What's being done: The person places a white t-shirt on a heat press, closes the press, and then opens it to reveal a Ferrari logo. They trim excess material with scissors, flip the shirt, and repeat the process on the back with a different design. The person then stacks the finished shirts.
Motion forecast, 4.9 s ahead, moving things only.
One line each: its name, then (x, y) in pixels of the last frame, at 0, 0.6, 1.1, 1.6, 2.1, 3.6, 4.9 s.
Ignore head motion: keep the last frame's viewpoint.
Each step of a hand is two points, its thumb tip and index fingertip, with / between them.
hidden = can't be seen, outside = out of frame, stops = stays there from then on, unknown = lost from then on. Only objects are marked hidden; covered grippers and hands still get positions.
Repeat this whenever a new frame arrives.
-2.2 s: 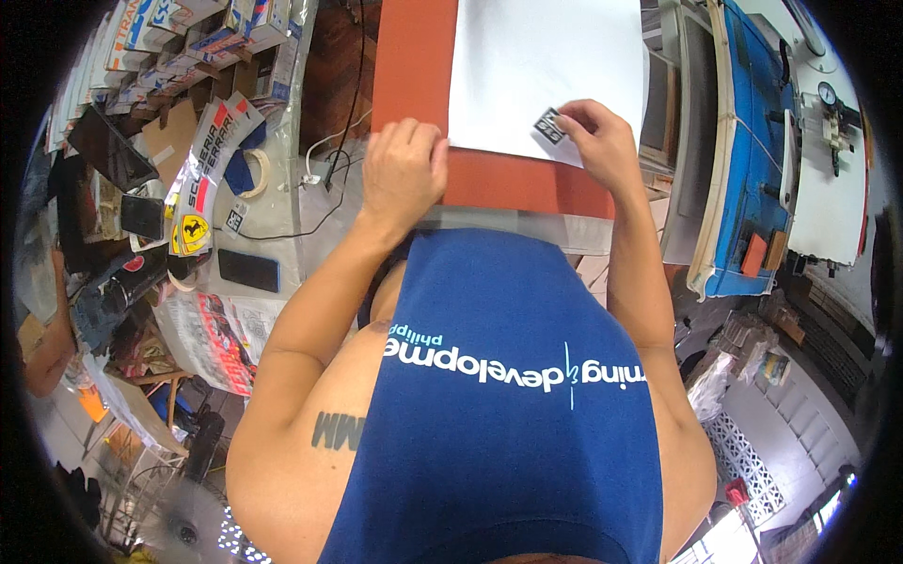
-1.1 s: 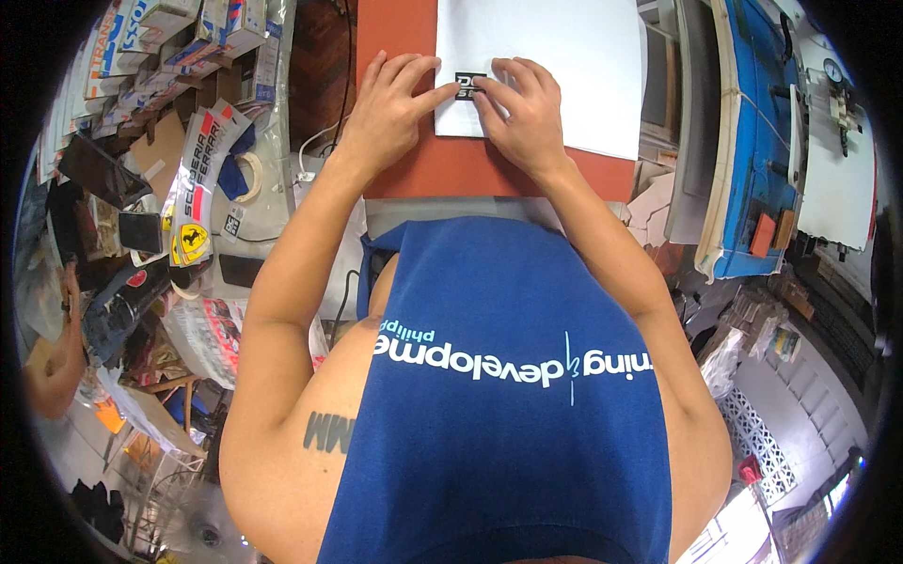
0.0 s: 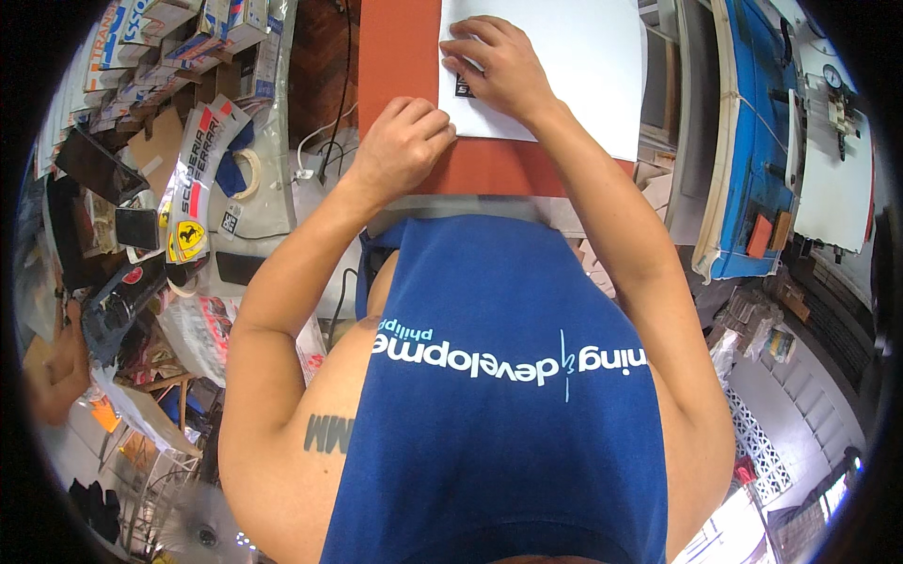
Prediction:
blue and white heat press head: (790, 141) (790, 141) (790, 141) (790, 141) (790, 141) (790, 141) (752, 143)
left hand: (447, 141)/(449, 131) (426, 116)/(443, 103) (425, 102)/(451, 92) (413, 99)/(449, 83) (411, 98)/(457, 82) (433, 80)/(457, 67) (378, 107)/(393, 95)
right hand: (450, 60)/(448, 47) (482, 93)/(485, 80) (486, 94)/(489, 81) (485, 95)/(489, 82) (487, 94)/(491, 81) (530, 67)/(537, 59) (752, 192)/(777, 205)

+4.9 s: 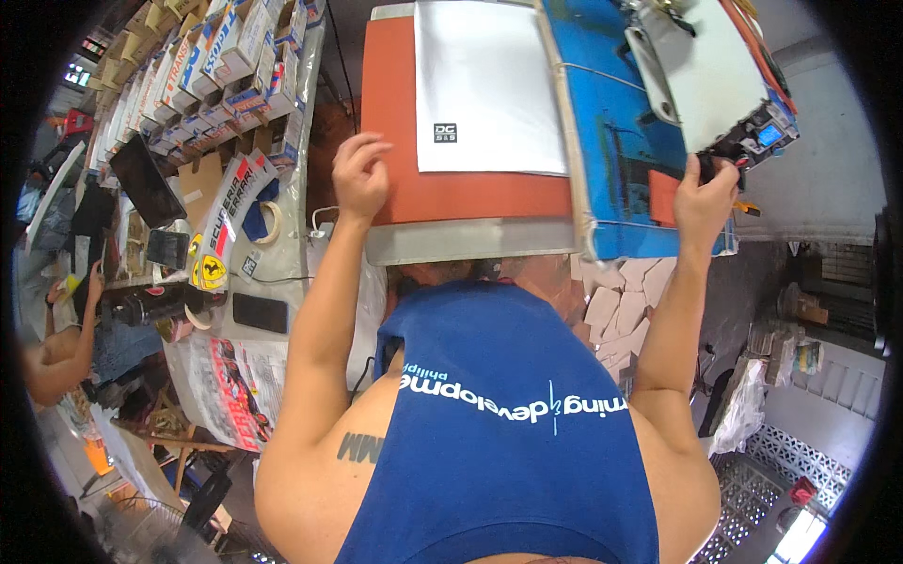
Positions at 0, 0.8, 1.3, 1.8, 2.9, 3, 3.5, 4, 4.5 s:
blue and white heat press head: (666, 113) (483, 75) (463, 108) stops
left hand: (375, 160)/(385, 149) (318, 304)/(317, 295) (444, 462)/(439, 457) (503, 524)/(510, 534) (531, 515)/(524, 528) stops
right hand: (686, 155)/(715, 158) (493, 133)/(574, 62) (243, 395)/(226, 367) outside (502, 527)/(499, 527) (501, 528)/(499, 528) (510, 528)/(505, 525) (513, 527)/(507, 524) (519, 526)/(514, 530)

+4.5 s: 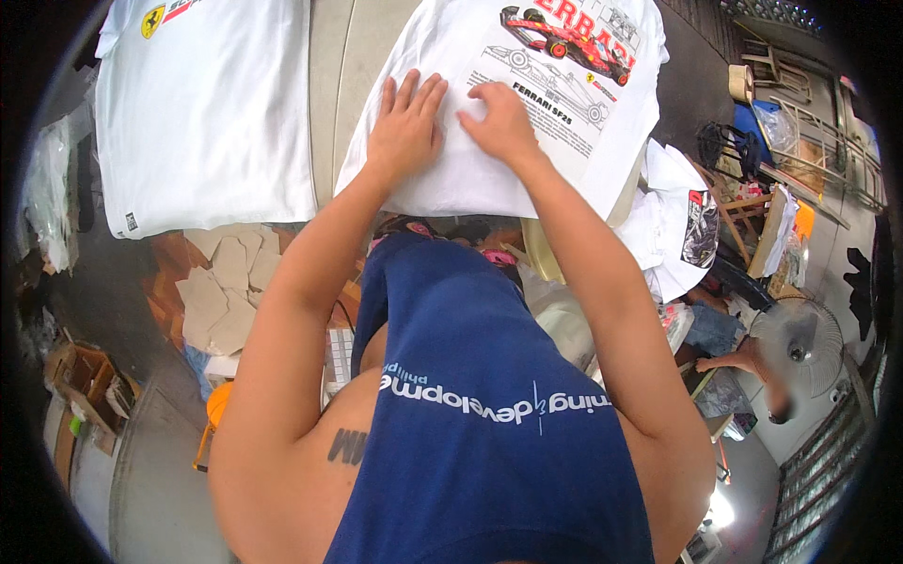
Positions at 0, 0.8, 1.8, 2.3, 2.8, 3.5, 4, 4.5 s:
white t-shirt with Ferrari race car print: (529, 96) (529, 96) (529, 96) (529, 96) (554, 89) (537, 130) (476, 439) (336, 516)
clear transfer film sheet: (556, 78) (556, 78) (554, 78) (551, 83) (513, 248) hidden hidden hidden
left hand: (432, 123)/(447, 85) (433, 125)/(455, 92) (434, 127)/(456, 98) (425, 142)/(441, 109) (524, 213)/(547, 211) (523, 274)/(531, 262) (522, 523)/(525, 525) (449, 528)/(448, 526)
right hand: (463, 104)/(472, 91) (474, 112)/(480, 89) (501, 93)/(506, 92) (549, 121)/(556, 121) (530, 210)/(527, 210) (404, 368)/(414, 367) (385, 412)/(391, 407) (243, 509)/(245, 515)

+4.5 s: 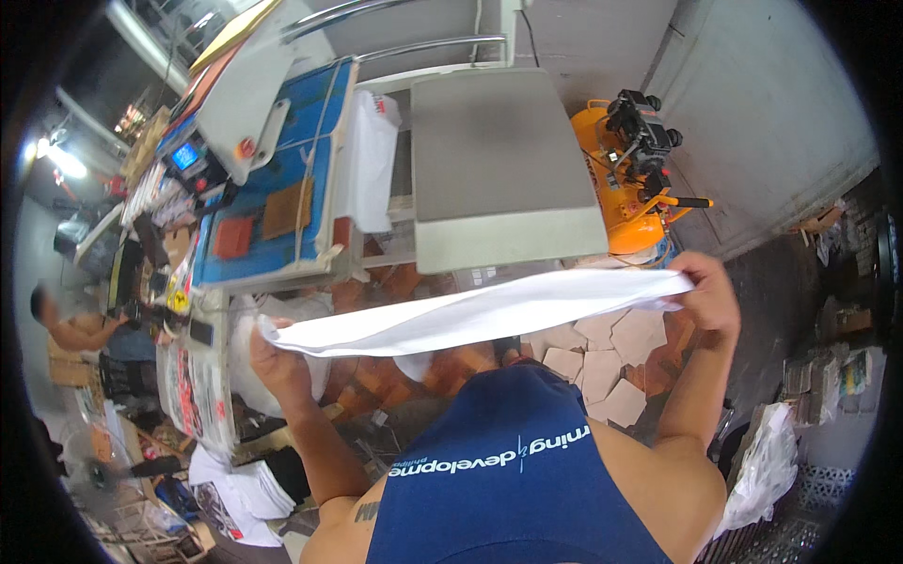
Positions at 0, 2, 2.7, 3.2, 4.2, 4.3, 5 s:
white t-shirt with Scuderia Ferrari logo: hidden hidden hidden hidden (313, 168) (313, 168) (305, 137)
blue and white heat press head: (261, 162) (261, 162) (264, 158) (306, 158) (483, 125) (483, 125) (418, 114)
white t-shirt with Ferrari race car print: (480, 313) (500, 145) (249, 171) stops
left hand: (276, 326)/(279, 320) (443, 80)/(440, 67) (217, 201)/(198, 222) (305, 177)/(264, 185) (262, 230)/(256, 228) (267, 230)/(259, 227) (229, 106)/(234, 100)
right hand: (661, 297)/(665, 278) (536, 82)/(540, 70) (500, 178)/(504, 153) (479, 232)/(478, 226) (509, 99)/(533, 88) (517, 80)/(553, 65) (321, 186)/(337, 154)

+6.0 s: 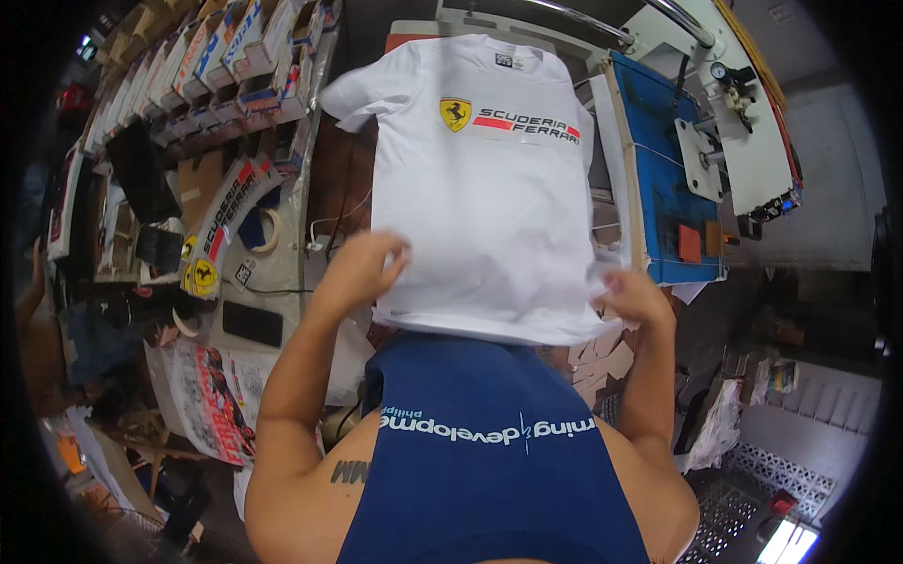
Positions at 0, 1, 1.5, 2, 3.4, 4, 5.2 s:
white t-shirt with Scuderia Ferrari logo: (480, 190) (507, 166) (507, 166) (507, 166) (507, 197) outside (657, 399)
clear transfer film strip: (511, 121) (494, 126) (666, 117) (377, 216) hidden hidden hidden
left hand: (405, 259)/(404, 248) (428, 151)/(434, 133) (422, 151)/(427, 131) (358, 267)/(359, 258) (504, 108)/(501, 91) (143, 224)/(52, 274) (491, 342)/(483, 331)
right hand: (590, 299)/(603, 285) (478, 117)/(477, 110) (712, 101)/(714, 99) (482, 186)/(488, 173) (602, 242)/(591, 239) (732, 477)/(741, 428) (701, 352)/(700, 334)

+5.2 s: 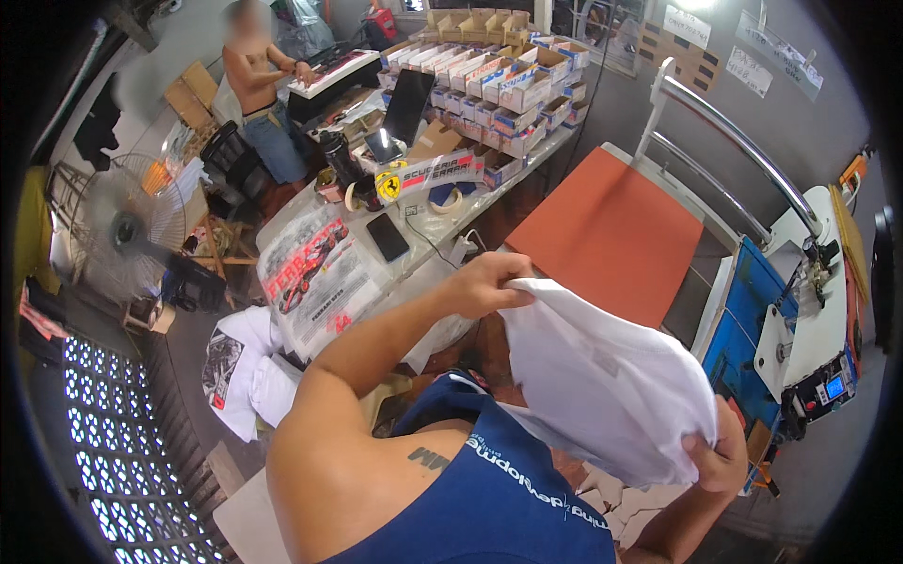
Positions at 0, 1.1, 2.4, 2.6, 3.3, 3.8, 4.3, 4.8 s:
white t-shirt with Scuderia Ferrari logo: (614, 381) (592, 227) (622, 218) (626, 223) (613, 231) (610, 235) (610, 244) (621, 215)
left hand: (525, 306)/(526, 295) (471, 210)/(477, 212) (632, 180)/(640, 175) (640, 190)/(644, 185) (491, 244)/(492, 252) (473, 241)/(477, 244) (479, 262)/(480, 266) (549, 178)/(546, 183)
right hand: (683, 438)/(690, 421) (664, 398)/(665, 390) (658, 204)/(672, 200) (654, 202)/(668, 206) (646, 363)/(637, 376) (648, 376)/(641, 379) (633, 387)/(626, 390) (675, 298)/(681, 301)

